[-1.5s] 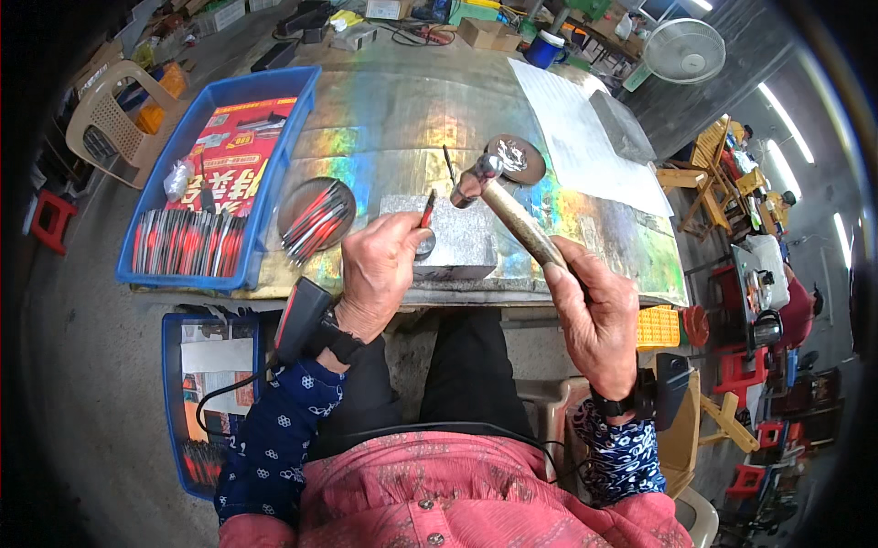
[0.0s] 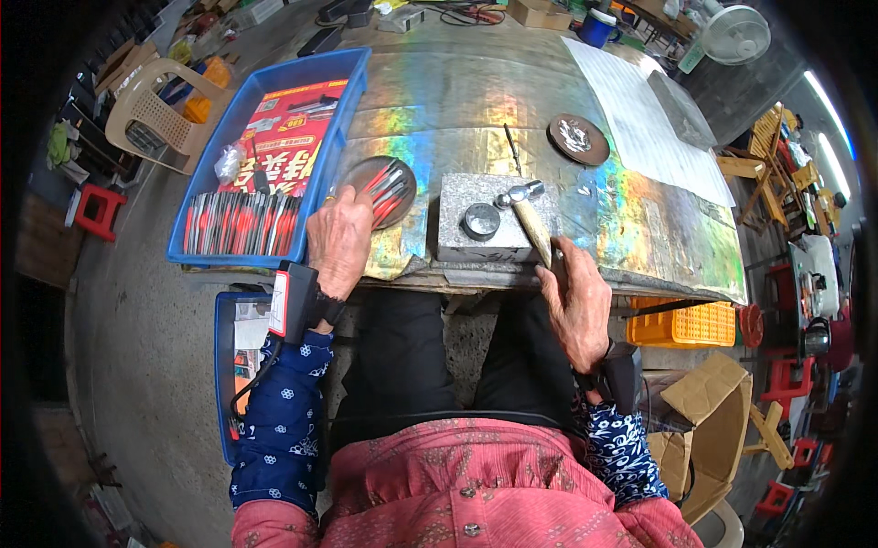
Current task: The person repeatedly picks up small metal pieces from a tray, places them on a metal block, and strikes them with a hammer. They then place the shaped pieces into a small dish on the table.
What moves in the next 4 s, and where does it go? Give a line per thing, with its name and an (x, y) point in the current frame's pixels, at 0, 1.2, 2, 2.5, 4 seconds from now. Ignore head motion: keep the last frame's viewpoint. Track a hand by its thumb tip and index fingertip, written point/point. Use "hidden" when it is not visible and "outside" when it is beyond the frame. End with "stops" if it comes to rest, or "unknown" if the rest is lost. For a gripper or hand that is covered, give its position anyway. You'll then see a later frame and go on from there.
bunch of red and black metal pieces: (383, 192) (383, 179) (365, 145) (365, 160) (157, 222)
left hand: (358, 211)/(359, 210) (384, 191)/(377, 182) (392, 152)/(380, 146) (393, 157)/(384, 158) (190, 174)/(198, 186)

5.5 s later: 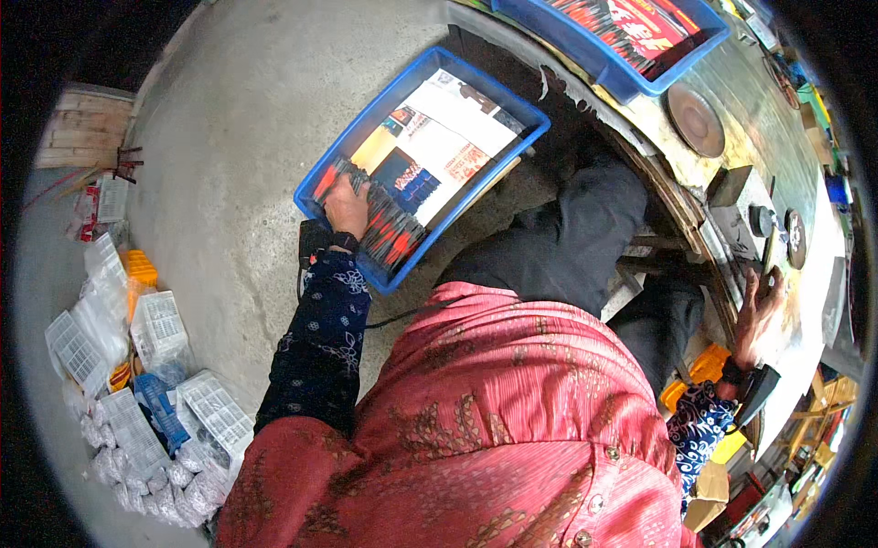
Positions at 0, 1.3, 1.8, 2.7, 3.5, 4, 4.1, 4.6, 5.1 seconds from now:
left hand: (368, 184)/(350, 176) (408, 230)/(395, 219) (401, 218)/(406, 212) (407, 235)/(416, 227) (554, 384)/(578, 341) (448, 132)/(462, 127) (346, 46)/(358, 20) (496, 135)/(500, 130) (590, 44)/(589, 41)

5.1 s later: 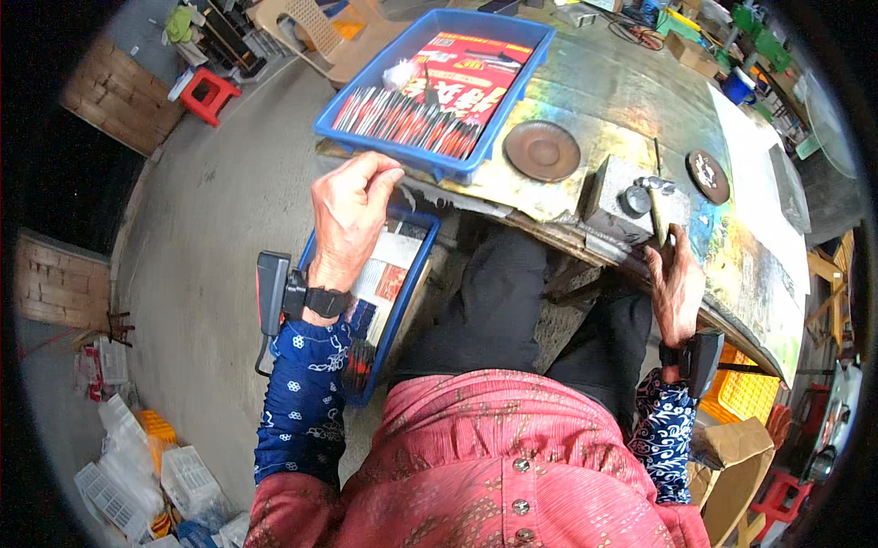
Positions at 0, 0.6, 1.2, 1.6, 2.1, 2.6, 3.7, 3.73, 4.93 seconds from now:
red and black metal piece: hidden hidden hidden hidden (481, 93) (573, 158) (590, 183) (590, 184) (598, 202)
left hand: (392, 171)/(394, 166) (424, 116)/(427, 97) (403, 119)/(416, 102) (401, 119)/(392, 116) (487, 108)/(486, 99) (576, 156)/(581, 144) (589, 194)/(593, 188) (589, 195)/(594, 187) (605, 212)/(612, 210)
right hand: (652, 249)/(673, 226) (675, 258)/(685, 245) (672, 253)/(684, 241) (711, 269)/(718, 259) (708, 263)/(709, 254) (704, 250)/(706, 253) (712, 254)/(711, 247) (711, 255)/(710, 248) (637, 256)/(636, 252)

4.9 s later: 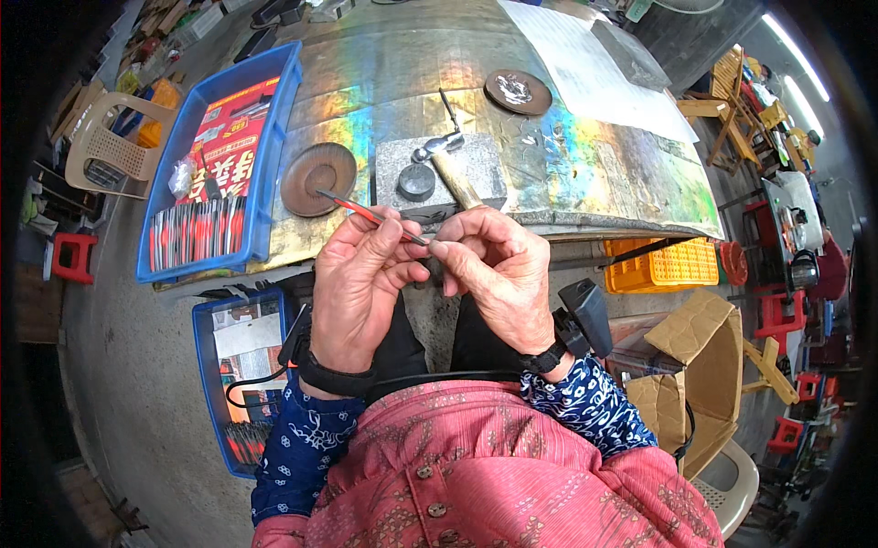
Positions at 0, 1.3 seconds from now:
red and black metal piece: (370, 216) (368, 146)
left hand: (382, 223)/(392, 213) (397, 165)/(394, 158)
right hand: (441, 247)/(440, 241) (478, 231)/(488, 192)

